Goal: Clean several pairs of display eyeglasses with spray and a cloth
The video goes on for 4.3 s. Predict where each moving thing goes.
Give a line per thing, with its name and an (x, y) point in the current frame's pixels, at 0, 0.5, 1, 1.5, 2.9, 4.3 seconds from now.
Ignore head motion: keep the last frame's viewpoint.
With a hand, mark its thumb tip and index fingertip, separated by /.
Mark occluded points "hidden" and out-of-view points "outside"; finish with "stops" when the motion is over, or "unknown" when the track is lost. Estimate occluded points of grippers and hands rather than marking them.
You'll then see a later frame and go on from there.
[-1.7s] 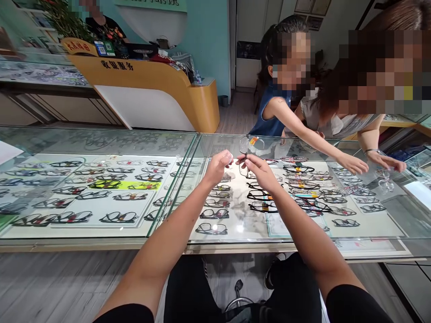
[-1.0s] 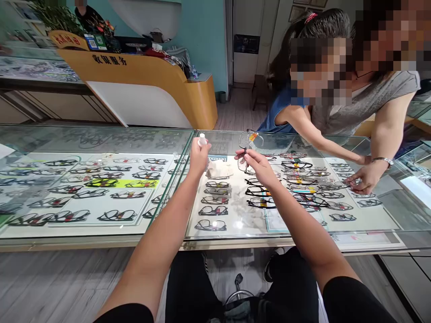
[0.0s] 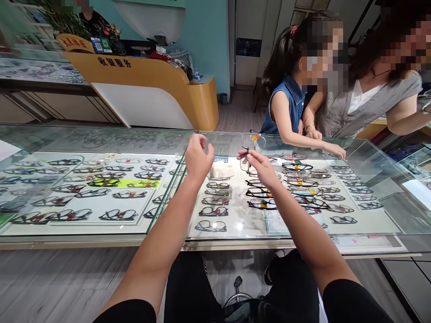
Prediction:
cream cleaning cloth: (222, 170) (222, 170) (217, 153) (234, 154) (240, 159) (237, 157)
left hand: (209, 148)/(205, 141) (216, 172)/(210, 168) (219, 151)/(215, 152) (236, 153)/(236, 150) (249, 165)/(248, 153) (244, 155)/(249, 158)

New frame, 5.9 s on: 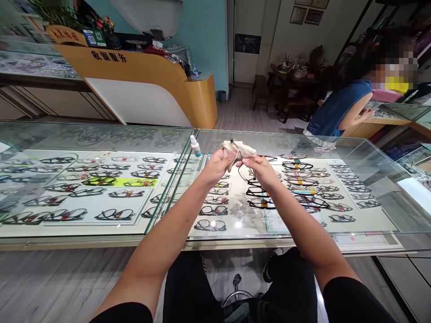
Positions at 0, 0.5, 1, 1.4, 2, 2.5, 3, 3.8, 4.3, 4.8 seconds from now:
cream cleaning cloth: (238, 150) (235, 153) (239, 150) (240, 150) (227, 149) (221, 157) (221, 170) stops
gray translucent eyeglasses with orange tag: (241, 161) (238, 166) (240, 164) (241, 162) (238, 160) (251, 148) (254, 149) (252, 156) (259, 78) (256, 86)
left hand: (238, 152)/(239, 157) (236, 146)/(235, 158) (243, 155)/(237, 156) (238, 151)/(235, 155) (219, 136)/(226, 145) (226, 157)/(220, 160) (233, 155)/(229, 142) (251, 163)/(237, 138) (248, 99)/(210, 42) (251, 103)/(216, 67)
right hand: (241, 160)/(238, 167) (235, 166)/(233, 172) (239, 162)/(235, 170) (241, 160)/(235, 168) (241, 160)/(233, 166) (255, 147)/(246, 155) (259, 145)/(253, 157) (254, 150)/(252, 166) (286, 113)/(322, 54) (281, 108)/(301, 79)

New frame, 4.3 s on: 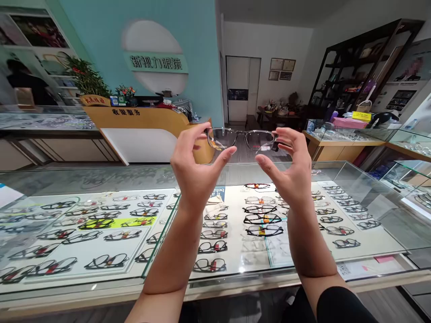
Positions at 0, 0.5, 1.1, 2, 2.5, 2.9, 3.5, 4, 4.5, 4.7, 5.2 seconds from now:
gray translucent eyeglasses with orange tag: (241, 139) (240, 142) (243, 140) (241, 137) (241, 138) (241, 139) (246, 145) (249, 145) (251, 152) (249, 156) (249, 150)
left hand: (236, 149)/(213, 124) (238, 151)/(216, 133) (241, 153)/(218, 132) (239, 150)/(207, 128) (240, 150)/(208, 127) (242, 151)/(207, 127) (244, 159)/(214, 127) (251, 156)/(220, 127) (252, 164)/(237, 133) (251, 166)/(238, 133) (246, 154)/(246, 157)
right hand: (259, 157)/(273, 126) (258, 152)/(268, 134) (262, 152)/(270, 131) (260, 151)/(267, 127) (260, 152)/(268, 127) (267, 149)/(268, 128) (278, 144)/(269, 135) (273, 144)/(270, 138) (254, 155)/(252, 156) (251, 158)/(249, 159) (253, 152)/(252, 156)

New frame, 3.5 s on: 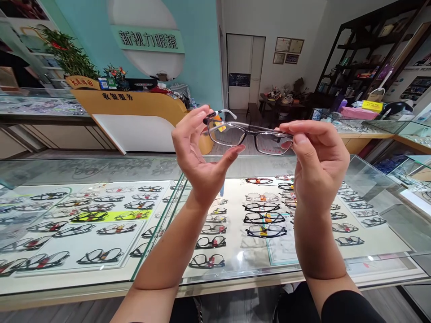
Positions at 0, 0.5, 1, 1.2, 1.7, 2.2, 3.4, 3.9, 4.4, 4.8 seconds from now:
gray translucent eyeglasses with orange tag: (249, 136) (254, 136) (256, 146) (253, 151) (254, 143) (250, 132) (268, 194) stops
dark red eyeglasses: (259, 180) (259, 180) (259, 180) (259, 180) (259, 180) (259, 180) (259, 180) (261, 170) (262, 163) (232, 161)
left hand: (247, 156)/(207, 111) (256, 151)/(215, 111) (258, 163)/(238, 120) (256, 166)/(240, 120) (250, 148)/(249, 152) (258, 145)/(249, 149) unknown
right hand: (295, 136)/(282, 124) (288, 137)/(283, 128) (260, 150)/(257, 151) (256, 155)/(253, 155) (259, 146)/(256, 151) (255, 153)/(248, 150) (268, 157)/(269, 150) (269, 161)/(268, 155) (275, 162)/(267, 154) (246, 170)/(241, 166)

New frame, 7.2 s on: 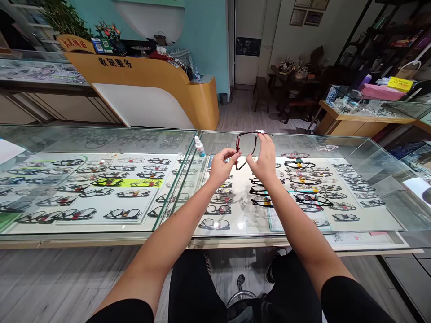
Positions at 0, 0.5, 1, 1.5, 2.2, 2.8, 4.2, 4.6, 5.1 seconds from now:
small white spray bottle: (199, 147) (199, 147) (199, 147) (198, 145) (210, 147) (223, 157) (196, 148) stops
dark red eyeglasses: (240, 150) (228, 142) (240, 147) (241, 143) (242, 143) (233, 154) (241, 148) stops
left hand: (241, 154)/(238, 155) (231, 147)/(227, 147) (239, 154)/(236, 154) (205, 145)/(191, 136) (203, 133)/(215, 146) (222, 143)/(225, 155) (203, 152)/(199, 148) (198, 145)/(183, 132) (211, 178)/(220, 167)
right hand: (250, 154)/(256, 134) (253, 157)/(252, 142) (234, 160)/(232, 153) (238, 155)/(233, 150) (240, 153)/(234, 151) (232, 159)/(226, 161) (240, 150)/(233, 151) stops

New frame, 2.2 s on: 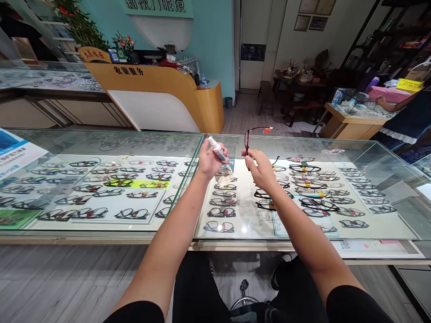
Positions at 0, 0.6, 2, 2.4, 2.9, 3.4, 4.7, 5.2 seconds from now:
small white spray bottle: (217, 150) (230, 160) (203, 151) stops
cream cleaning cloth: (224, 174) (224, 174) (224, 174) (224, 174) (225, 172) (226, 167) (240, 160) (236, 166)
dark red eyeglasses: (248, 146) (239, 157) (246, 152) (248, 150) (247, 150) (248, 149) (249, 151) (247, 153)
left hand: (210, 137)/(221, 149) (228, 146)/(230, 158) (209, 154)/(206, 150) (205, 147)/(191, 135) (217, 180)/(225, 169) (227, 158)/(222, 162) (239, 161)/(244, 155) (239, 156)/(242, 157)
right hand: (246, 156)/(239, 154) (238, 162)/(231, 163) (245, 153)/(238, 154) (246, 152)/(239, 154) (247, 153)/(239, 153) (247, 153)/(240, 153) (246, 152)/(241, 154) (246, 153)/(240, 158)

